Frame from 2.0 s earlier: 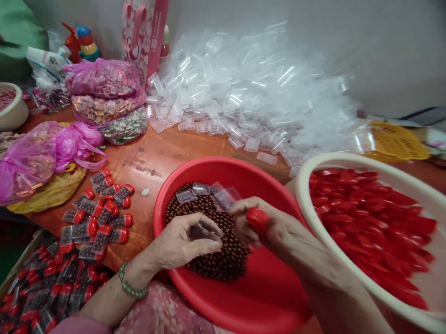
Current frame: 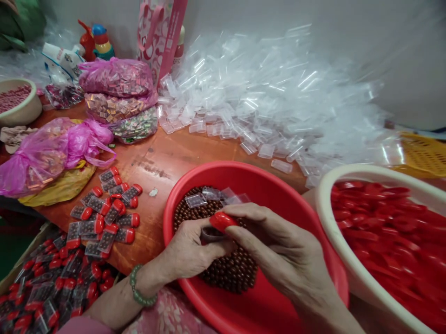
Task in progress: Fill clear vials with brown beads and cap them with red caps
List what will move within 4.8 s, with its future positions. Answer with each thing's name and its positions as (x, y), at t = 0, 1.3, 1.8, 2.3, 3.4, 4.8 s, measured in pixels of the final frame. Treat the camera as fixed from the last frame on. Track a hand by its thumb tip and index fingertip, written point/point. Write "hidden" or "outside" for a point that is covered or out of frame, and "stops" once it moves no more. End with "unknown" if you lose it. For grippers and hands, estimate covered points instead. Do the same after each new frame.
clear bead vial: (213, 236) (213, 249) (246, 318) (230, 329) (122, 219) (122, 219)
red cap: (222, 221) (217, 236) hidden hidden (132, 217) (132, 217)
clear bead vial: (196, 200) (196, 200) (196, 200) (196, 200) (205, 225) (222, 256)
left hand: (246, 248)/(233, 247) (257, 266)/(237, 265) (231, 247)/(265, 277) (208, 284)/(222, 284) (200, 235)/(205, 237) (229, 270)/(233, 268)
right hand: (231, 228)/(224, 216) (209, 271)/(218, 224) unknown

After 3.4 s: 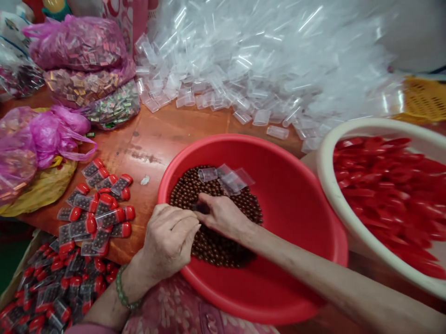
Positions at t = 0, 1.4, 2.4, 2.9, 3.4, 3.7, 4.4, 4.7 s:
clear bead vial: (201, 208) (223, 242) (223, 252) (223, 241) (216, 229) (234, 229) (218, 221) (221, 225)
red cap: hidden hidden hidden hidden hidden outside (291, 236) (284, 234)
left hand: (195, 224)/(201, 226) (229, 258)/(233, 255) (233, 264)/(235, 258) (239, 256)/(240, 242) (237, 237)/(235, 230) (266, 234)/(248, 229) (256, 228)/(244, 219) (265, 235)/(255, 225)
right hand: (195, 213)/(200, 212) (233, 248)/(227, 244) (234, 268)/(257, 269) unknown

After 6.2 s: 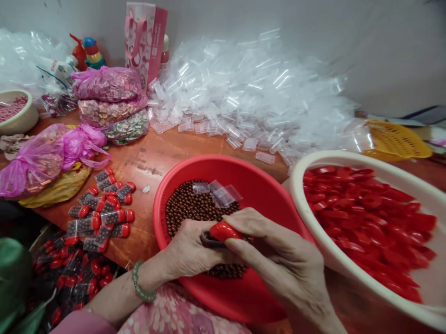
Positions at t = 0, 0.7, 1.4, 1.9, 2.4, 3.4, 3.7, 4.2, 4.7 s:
clear bead vial: (212, 240) (206, 235) (210, 230) (208, 248) (211, 259) hidden hidden hidden hidden
red cap: (224, 232) (211, 227) (211, 222) (208, 228) (209, 240) hidden hidden hidden hidden
clear bead vial: (201, 188) (201, 188) (201, 188) (201, 188) (201, 188) (188, 198) (189, 205) (192, 225) (207, 224)
left hand: (252, 261)/(226, 256) (239, 254)/(224, 257) (243, 249)/(222, 251) (201, 201)/(223, 247) (204, 226)/(216, 239) (168, 214)/(164, 195) (168, 212)/(166, 194) (195, 242)/(192, 206) (212, 233)/(214, 222)
right hand: (227, 238)/(222, 227) (201, 259)/(204, 220) (207, 241)/(202, 211) (198, 261)/(200, 214) (219, 263)/(208, 226) (194, 201)/(192, 202) (190, 231)/(180, 231) (195, 235)/(179, 224) (216, 232)/(214, 232)

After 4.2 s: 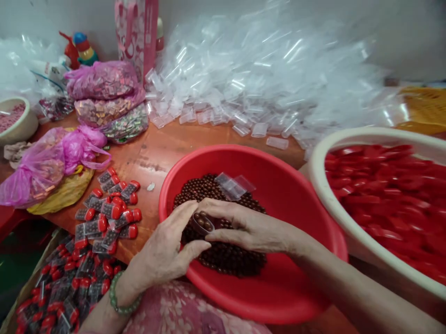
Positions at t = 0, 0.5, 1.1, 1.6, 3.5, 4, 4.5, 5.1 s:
clear bead vial: (201, 225) (221, 224) (221, 231) (221, 233) (234, 239) (223, 225) (206, 224) (198, 224)
left hand: (206, 244)/(200, 204) (224, 232)/(225, 219) (225, 233)/(223, 224) (227, 239)/(233, 233) (242, 247)/(249, 240) (234, 236)/(238, 230) (239, 234)/(222, 225) (227, 228)/(215, 223)
right hand: (205, 236)/(188, 224) (228, 231)/(226, 230) (230, 237)/(252, 237) (220, 243)/(230, 233) unknown

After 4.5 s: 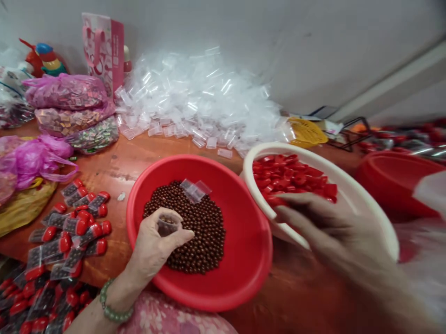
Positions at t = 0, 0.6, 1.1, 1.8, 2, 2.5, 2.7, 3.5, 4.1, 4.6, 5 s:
clear bead vial: (168, 225) (164, 227) (166, 227) (163, 224) (166, 226) (158, 226) (158, 222) (169, 231) (175, 231) (177, 234) (184, 239)
red cap: hidden (189, 232) (191, 224) (188, 225) (192, 222) (181, 217) (180, 222) (184, 219) (191, 221) (176, 223) (180, 229)
left hand: (195, 232)/(183, 226) (186, 228)/(178, 225) (188, 226)/(182, 225) (184, 223)/(177, 224) (187, 227)/(178, 232) (176, 223)/(174, 224) (177, 218)/(174, 217) (183, 227)/(184, 231) (189, 229)/(188, 236) (197, 239)/(194, 243) (200, 247)/(199, 251)

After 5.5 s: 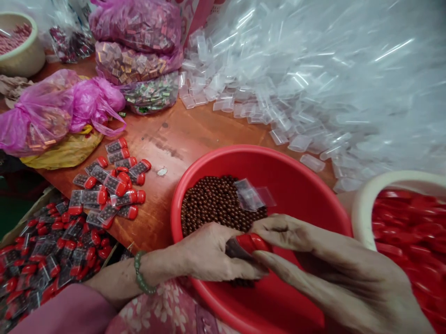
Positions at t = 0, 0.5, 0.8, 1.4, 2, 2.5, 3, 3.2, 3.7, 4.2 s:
clear bead vial: (238, 250) (236, 246) (234, 239) (231, 240) (233, 254) hidden hidden hidden hidden hidden
red cap: (252, 243) (245, 235) (241, 231) (233, 232) (229, 233) hidden hidden hidden hidden hidden
empty clear vial: (251, 199) (251, 199) (251, 199) (251, 199) (251, 199) (253, 199) (255, 199) (256, 199) (262, 214) (279, 231)
left hand: (269, 280)/(256, 276) (265, 280)/(252, 276) (286, 273)/(251, 268) (265, 271)/(246, 264) (231, 236)/(235, 220) (116, 167)/(120, 178) (186, 191)/(188, 178) (223, 202)/(228, 189) (248, 224)/(248, 199) (257, 244)/(257, 233)

